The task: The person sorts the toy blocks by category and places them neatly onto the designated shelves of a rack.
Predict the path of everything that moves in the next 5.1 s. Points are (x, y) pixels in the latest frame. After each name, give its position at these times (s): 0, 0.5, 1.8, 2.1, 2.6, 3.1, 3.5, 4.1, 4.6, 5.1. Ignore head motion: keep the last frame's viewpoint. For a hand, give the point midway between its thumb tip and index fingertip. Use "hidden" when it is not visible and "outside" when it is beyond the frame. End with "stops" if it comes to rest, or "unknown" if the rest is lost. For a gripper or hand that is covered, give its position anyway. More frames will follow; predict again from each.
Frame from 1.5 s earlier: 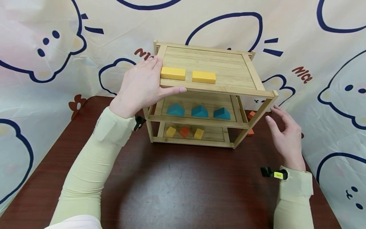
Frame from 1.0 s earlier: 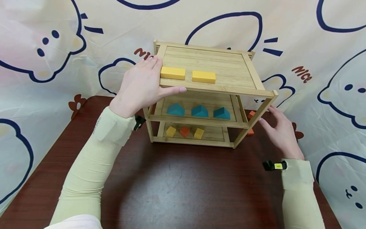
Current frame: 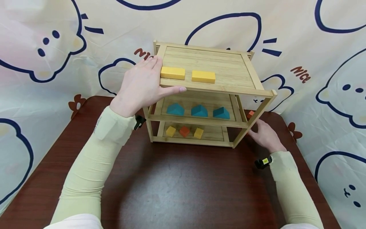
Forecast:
orange rectangular block: hidden hidden hidden hidden (253, 127) (254, 127) (256, 125) (257, 123) (259, 121) (261, 119)
right hand: (243, 123) (243, 126) (246, 128) (245, 127) (244, 126) (248, 124) (250, 122) (252, 120) (253, 118) (257, 116)

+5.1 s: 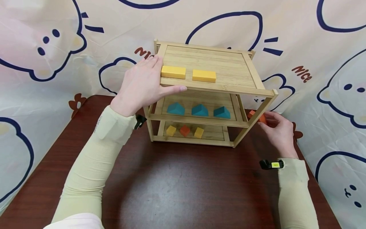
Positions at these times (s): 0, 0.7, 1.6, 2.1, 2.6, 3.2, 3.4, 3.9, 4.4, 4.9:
orange rectangular block: (262, 119) (271, 114) (286, 111) (288, 110) (286, 110) (274, 111) (268, 111) (260, 105) (258, 91) (254, 76)
right hand: (258, 116) (268, 112) (283, 108) (286, 108) (284, 109) (272, 111) (266, 110) (257, 103) (254, 89) (250, 74)

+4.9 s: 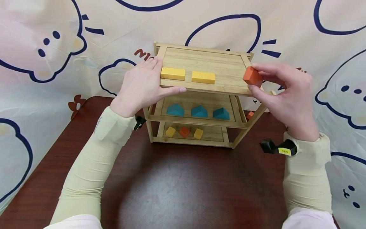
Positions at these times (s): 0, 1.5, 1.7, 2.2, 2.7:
orange rectangular block: (253, 77) (239, 80) stops
right hand: (248, 75) (230, 79) (230, 79) (230, 78) (236, 68)

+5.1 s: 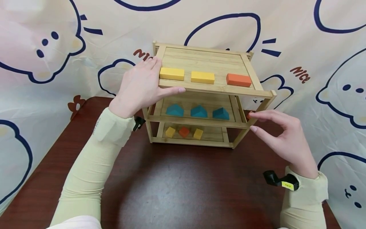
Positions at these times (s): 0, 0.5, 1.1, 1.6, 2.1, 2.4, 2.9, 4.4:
right hand: (248, 122) (261, 121) (273, 113) (272, 105) (263, 102) (256, 103) (250, 110) (249, 116)

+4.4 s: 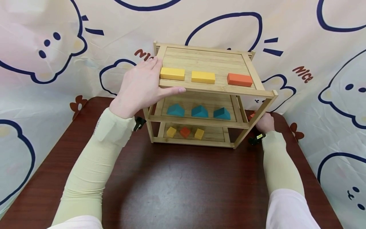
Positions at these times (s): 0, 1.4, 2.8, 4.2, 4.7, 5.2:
orange cube block: (253, 116) (261, 119) (265, 117) (274, 109) (282, 104) (298, 98)
right hand: (251, 116) (255, 117) (260, 115) (270, 106) (279, 102) (296, 96)

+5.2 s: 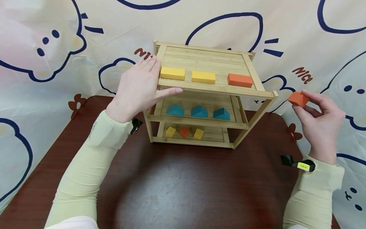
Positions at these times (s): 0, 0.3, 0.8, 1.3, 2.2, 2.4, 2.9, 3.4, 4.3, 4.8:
orange cube block: (299, 99) (308, 97) (309, 99) (300, 103) (275, 109) (266, 112) (246, 118) (235, 125) (222, 137) (218, 141)
right hand: (296, 97) (306, 95) (308, 98) (301, 102) (273, 109) (265, 111) (244, 119) (232, 126) (218, 138) (214, 142)

